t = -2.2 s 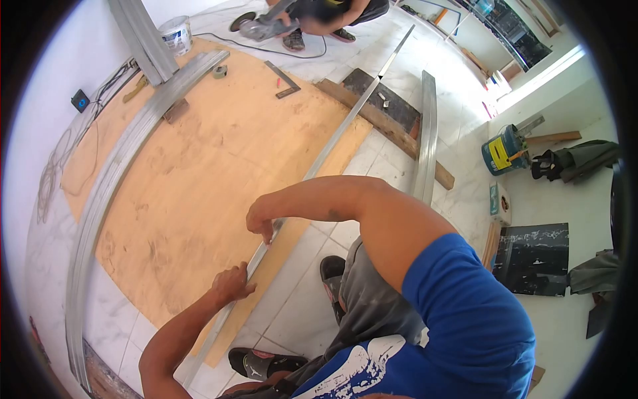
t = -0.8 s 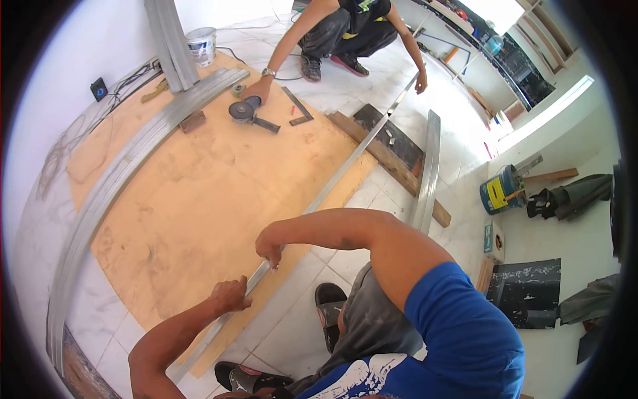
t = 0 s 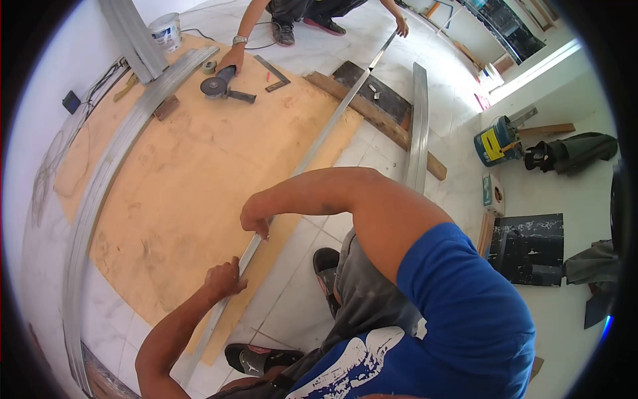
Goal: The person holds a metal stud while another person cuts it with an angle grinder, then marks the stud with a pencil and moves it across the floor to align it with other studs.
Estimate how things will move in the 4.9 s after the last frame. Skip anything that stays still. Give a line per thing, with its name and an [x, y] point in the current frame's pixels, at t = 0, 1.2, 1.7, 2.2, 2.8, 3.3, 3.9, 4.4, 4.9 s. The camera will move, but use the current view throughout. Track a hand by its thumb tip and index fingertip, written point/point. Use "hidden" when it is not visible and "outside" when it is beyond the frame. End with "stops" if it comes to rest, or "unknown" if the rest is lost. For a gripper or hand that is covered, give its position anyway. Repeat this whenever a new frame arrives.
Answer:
long narrow notched metal stud: [309, 155] [309, 155] [303, 149] [291, 139] [278, 144] [281, 139] [274, 129] [274, 127] [295, 119]
left hand: [246, 283]/[233, 266] [245, 281]/[234, 264] [242, 270]/[232, 257] [231, 259]/[222, 249] [223, 261]/[213, 247] [214, 276]/[204, 265] [218, 243]/[210, 233] [215, 252]/[207, 245] [223, 258]/[214, 248]
right hand: [270, 241]/[264, 226] [274, 237]/[266, 225] [271, 224]/[266, 220] [263, 207]/[257, 207] [258, 202]/[251, 198] [254, 194]/[251, 188] [252, 183]/[246, 171] [255, 175]/[252, 163] [270, 162]/[269, 155]

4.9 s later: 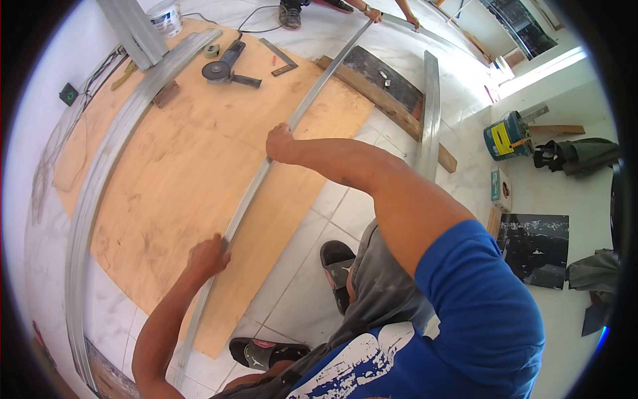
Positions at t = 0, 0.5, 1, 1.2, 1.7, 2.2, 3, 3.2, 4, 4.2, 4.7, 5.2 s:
long narrow notched metal stud: [304, 106] [303, 108] [297, 110] [290, 119] [291, 126] [298, 118] [308, 105] [307, 94] [286, 91] [285, 94] [277, 100] [277, 101]
left hand: [227, 253]/[218, 243] [231, 250]/[223, 245] [213, 283]/[208, 283] [216, 275]/[213, 274] [226, 266]/[216, 262] [231, 258]/[222, 254] [237, 262]/[225, 254] [235, 252]/[225, 247] [221, 220]/[218, 215] [220, 220]/[216, 214] [206, 209]/[197, 204] [200, 224]/[188, 221]
right hand: [277, 151]/[276, 143] [276, 157]/[276, 149] [280, 147]/[279, 144] [279, 162]/[275, 161] [270, 187]/[265, 187] [276, 180]/[270, 176] [284, 151]/[283, 150] [287, 131]/[288, 128] [265, 139]/[260, 128] [265, 142]/[259, 128] [249, 148]/[242, 133] [257, 154]/[249, 141]

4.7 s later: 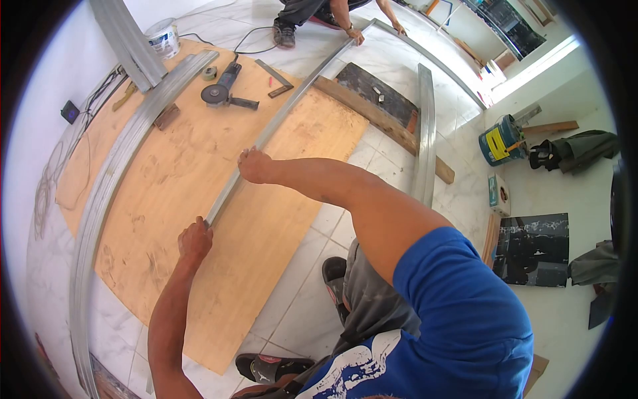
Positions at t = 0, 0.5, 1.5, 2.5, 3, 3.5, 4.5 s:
left hand: [210, 230]/[201, 225] [204, 244]/[193, 241] [202, 254]/[191, 250] [209, 237]/[200, 236] [210, 236]/[200, 237] [200, 263]/[189, 261] [200, 264]/[189, 261]
right hand: [250, 170]/[242, 155] [257, 176]/[249, 163] [264, 182]/[252, 171] [262, 184]/[253, 173] [255, 178]/[244, 164] [257, 175]/[244, 162] [264, 184]/[255, 174]

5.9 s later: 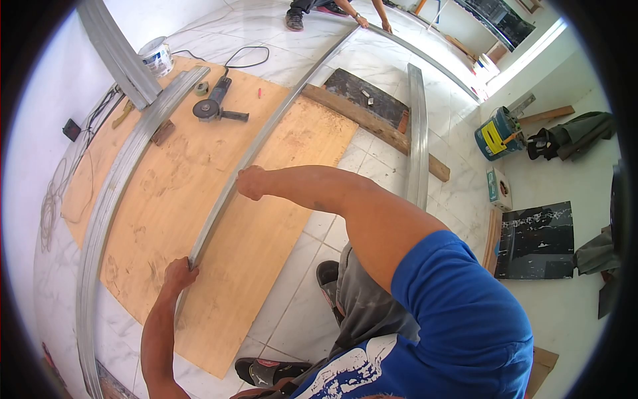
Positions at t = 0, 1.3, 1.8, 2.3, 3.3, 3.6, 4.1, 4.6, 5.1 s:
right hand: [255, 192]/[247, 184] [254, 197]/[249, 190] [255, 197]/[249, 190] [255, 196]/[249, 189] [255, 196]/[251, 190] [255, 197]/[251, 192] stops

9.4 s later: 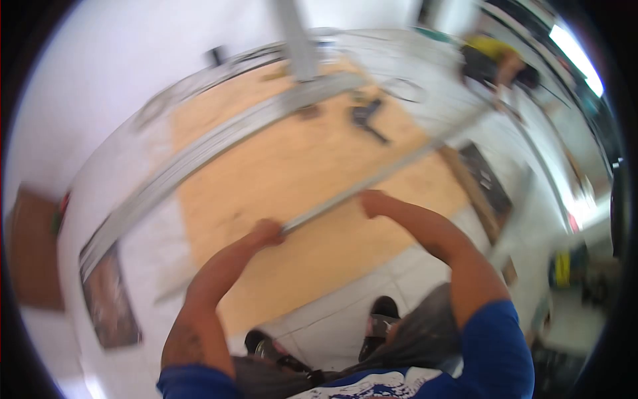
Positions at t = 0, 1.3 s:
long narrow notched metal stud: [379, 177] [402, 164]
right hand: [367, 212]/[369, 211] [350, 166]/[351, 166]

